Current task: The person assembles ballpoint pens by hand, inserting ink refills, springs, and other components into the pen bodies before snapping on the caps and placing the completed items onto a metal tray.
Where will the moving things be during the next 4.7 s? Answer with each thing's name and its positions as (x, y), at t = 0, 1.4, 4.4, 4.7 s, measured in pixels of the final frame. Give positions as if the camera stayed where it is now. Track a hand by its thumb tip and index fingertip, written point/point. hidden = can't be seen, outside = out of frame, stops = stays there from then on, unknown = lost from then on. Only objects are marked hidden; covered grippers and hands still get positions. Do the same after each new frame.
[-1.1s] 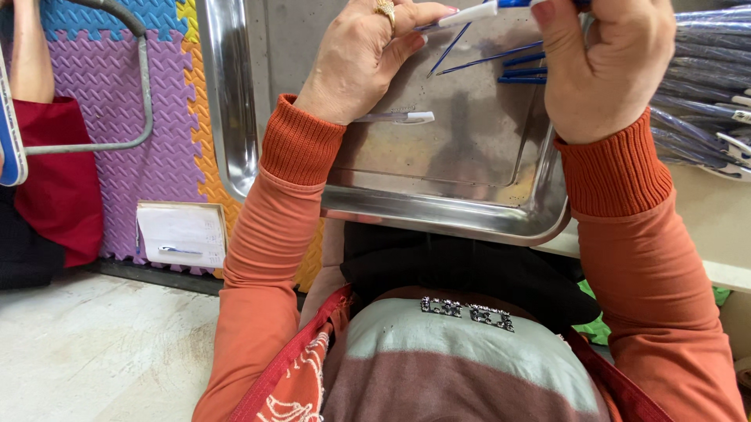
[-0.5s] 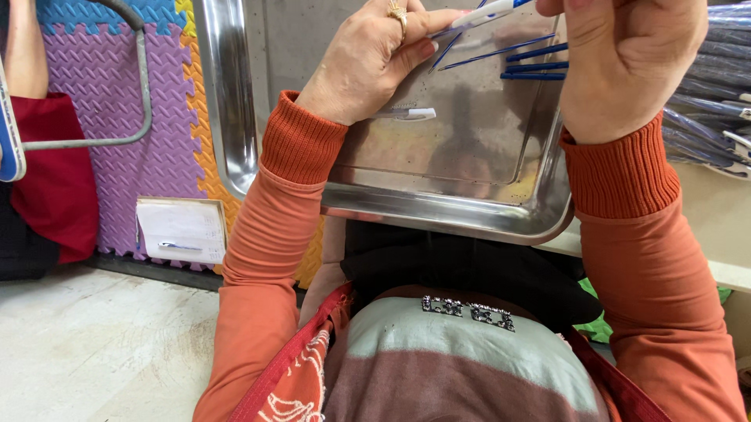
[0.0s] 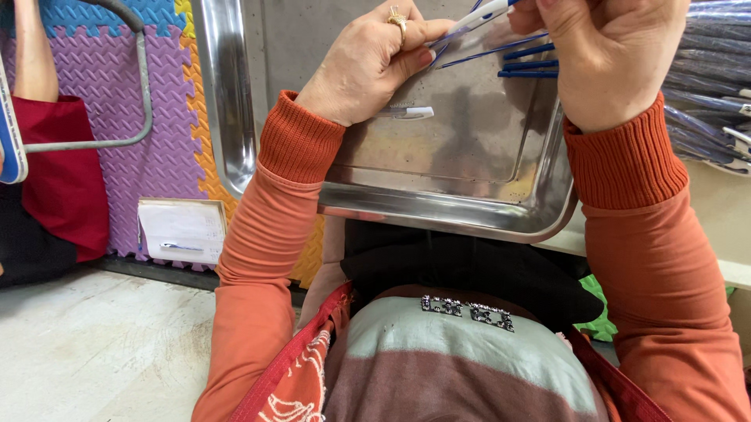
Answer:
white and blue ballpoint pen: (488, 13) (493, 19) (491, 36) (494, 32)
left hand: (431, 48)/(456, 24) (440, 64)/(465, 34) (445, 73)/(479, 48) (446, 73)/(470, 45)
right hand: outside/(534, 9) outside/(534, 16) outside/(541, 25) outside/(544, 19)

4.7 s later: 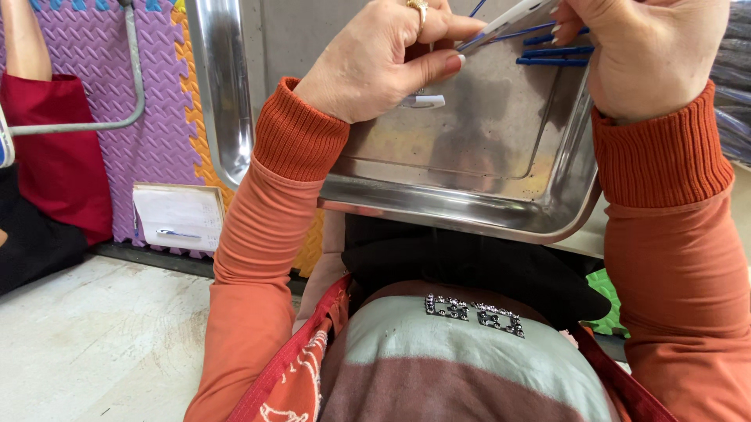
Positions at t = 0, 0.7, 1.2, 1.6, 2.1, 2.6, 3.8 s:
white and blue ballpoint pen: (514, 14) outside outside outside outside (522, 5) (525, 4)
right hand: outside/(571, 0) outside/(563, 0) outside outside outside outside/(564, 18) outside/(564, 12)

